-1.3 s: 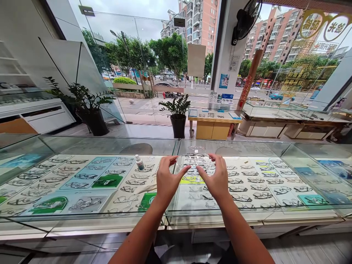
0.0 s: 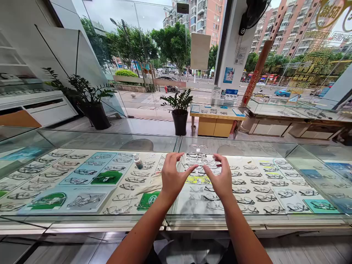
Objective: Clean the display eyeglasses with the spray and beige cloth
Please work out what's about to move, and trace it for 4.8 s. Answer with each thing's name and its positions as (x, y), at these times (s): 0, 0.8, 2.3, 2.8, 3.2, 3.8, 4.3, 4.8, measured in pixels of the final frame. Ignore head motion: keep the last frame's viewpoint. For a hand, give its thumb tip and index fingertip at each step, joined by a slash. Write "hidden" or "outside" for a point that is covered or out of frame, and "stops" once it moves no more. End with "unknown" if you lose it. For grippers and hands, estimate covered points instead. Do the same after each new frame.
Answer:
clear thin-rimmed eyeglasses: (199, 161) (199, 126) (198, 132) (198, 136) (200, 136) (199, 133) (199, 137) (201, 146)
left hand: (196, 164)/(184, 154) (194, 135)/(179, 121) (197, 137)/(192, 123) (199, 141)/(196, 125) (198, 139)/(188, 116) (198, 135)/(198, 138) (195, 139)/(194, 140) (196, 145)/(196, 146)
right hand: (206, 165)/(213, 155) (222, 127)/(219, 124) (211, 131)/(209, 128) (203, 137)/(204, 141) (204, 135)/(203, 139) (199, 137)/(195, 134) (205, 135)/(207, 141) (208, 134)/(218, 142)

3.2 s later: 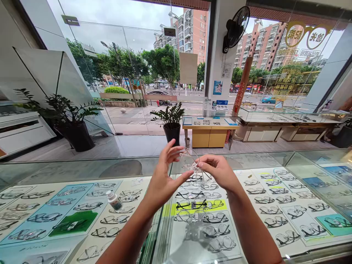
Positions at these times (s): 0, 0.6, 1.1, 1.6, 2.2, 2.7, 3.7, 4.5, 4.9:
clear thin-rimmed eyeglasses: (193, 164) (191, 158) (193, 161) (196, 167) (196, 171) hidden hidden hidden hidden
pink thin-rimmed eyeglasses: hidden hidden hidden hidden hidden (195, 170) (188, 148) (195, 156) (191, 158)
left hand: (190, 169)/(176, 141) (191, 161)/(191, 164) (188, 162)/(188, 164) (191, 166)/(191, 167) (191, 170)/(191, 171) (193, 171)/(193, 169) (182, 154)/(188, 151) (191, 166)/(194, 163) (191, 162)/(190, 164)
right hand: (197, 163)/(197, 168) (192, 165)/(187, 160) (199, 160)/(202, 168) (203, 159)/(216, 169) (202, 160)/(214, 170) (201, 161)/(214, 170) (199, 161)/(206, 171) (198, 159)/(197, 161) (196, 161)/(196, 164)

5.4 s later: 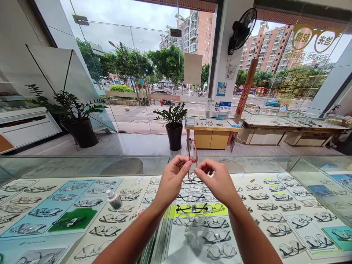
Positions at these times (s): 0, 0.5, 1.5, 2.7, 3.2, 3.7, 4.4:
pink thin-rimmed eyeglasses: (193, 159) (192, 158) (190, 157) (179, 150) (194, 159) (187, 196) (214, 230)
left hand: (192, 162)/(192, 164) (189, 160)/(190, 162) (189, 162)/(188, 163) (179, 155)/(178, 156) (192, 166)/(191, 170) (180, 205)/(186, 203) unknown
right hand: (195, 170)/(197, 174) (199, 165)/(199, 170) (199, 169)/(190, 162) (207, 161)/(206, 165) (190, 177)/(186, 169) (184, 210)/(180, 207) (204, 253)/(196, 238)

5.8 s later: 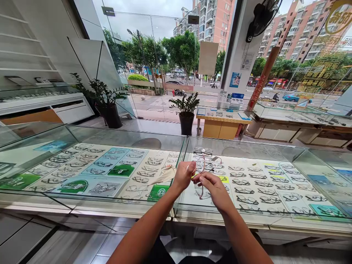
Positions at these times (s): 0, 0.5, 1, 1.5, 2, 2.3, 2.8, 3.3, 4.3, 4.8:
pink thin-rimmed eyeglasses: (202, 176) (201, 179) (209, 174) (212, 173) (218, 173) (219, 171) (222, 168) (216, 158) (208, 133) (207, 136)
small spray bottle with white cap: (190, 170) (189, 170) (194, 179) (185, 172) (136, 165) stops
beige cloth: (164, 175) (164, 175) (164, 175) (164, 175) (164, 175) (164, 175) (169, 172) (169, 156) (200, 127) (202, 123)
left hand: (195, 161)/(192, 176) (195, 161)/(190, 174) (201, 175)/(191, 185) (191, 169)/(185, 177) (143, 166)/(137, 161) (143, 165)/(131, 160) (165, 176)/(165, 175) (169, 153)/(168, 152) (198, 127)/(202, 132) (203, 129)/(203, 134)
right hand: (199, 177)/(193, 181) (198, 179)/(192, 184) (208, 170)/(202, 172) (211, 171)/(205, 173) (217, 172)/(211, 174) (219, 170)/(212, 173) (221, 168)/(215, 171) (215, 156)/(209, 160) (207, 134)/(200, 140) (206, 135)/(200, 141)

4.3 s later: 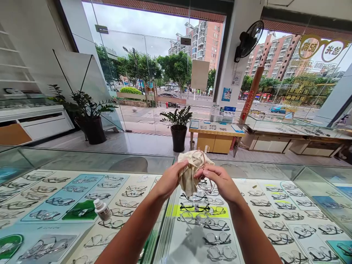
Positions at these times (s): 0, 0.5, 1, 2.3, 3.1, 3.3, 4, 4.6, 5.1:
pink thin-rimmed eyeglasses: (203, 169) (202, 173) (199, 171) (192, 178) (208, 159) (208, 159) (203, 161) (206, 158) (204, 158)
beige cloth: (190, 169) (194, 164) (197, 164) (198, 171) (201, 183) (198, 185) (205, 189) (203, 181) (200, 184)
left hand: (190, 159)/(195, 163) (196, 163)/(196, 168) (193, 160)/(197, 161) (188, 158)/(190, 167) (199, 165)/(197, 179) (198, 169)/(193, 184) (208, 182)/(208, 189) (210, 174)/(208, 162) (208, 172)/(207, 166)
right hand: (202, 171)/(193, 178) (200, 171)/(193, 180) (198, 171)/(192, 179) (193, 180)/(189, 183) (211, 162)/(205, 164) (212, 162)/(206, 165) (206, 165)/(199, 169) (207, 164)/(201, 166) (206, 164)/(199, 164)

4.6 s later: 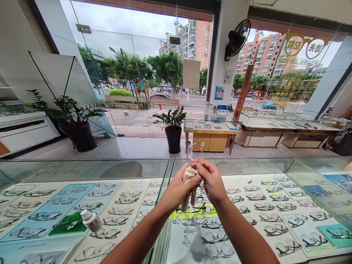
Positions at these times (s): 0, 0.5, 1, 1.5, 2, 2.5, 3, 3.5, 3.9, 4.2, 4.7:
pink thin-rimmed eyeglasses: (197, 158) (195, 159) (200, 158) (198, 160) (197, 161) (196, 161) (200, 157) (206, 156) (208, 156) (208, 158) (198, 169)
beige cloth: (190, 183) (189, 186) (191, 181) (188, 178) (186, 181) (186, 182) (188, 179) (170, 161) (162, 172) (163, 178) (143, 187)
left hand: (200, 174)/(200, 162) (199, 173)/(199, 166) (196, 169)/(199, 165) (196, 170)/(197, 164) (189, 166)/(195, 162) (191, 170)/(198, 166) (189, 163)/(196, 166) (170, 153)/(169, 162) (164, 174)/(161, 176) (165, 174)/(163, 167) (198, 179)/(192, 158)
right hand: (198, 165)/(192, 167) (197, 165)/(190, 166) (198, 165)/(192, 163) (197, 166)/(195, 165) (195, 167)/(195, 166) (195, 166)/(194, 167) (199, 163)/(198, 163) (210, 157)/(209, 157) (211, 157)/(209, 159) (212, 157)/(211, 161) (204, 169)/(204, 175)

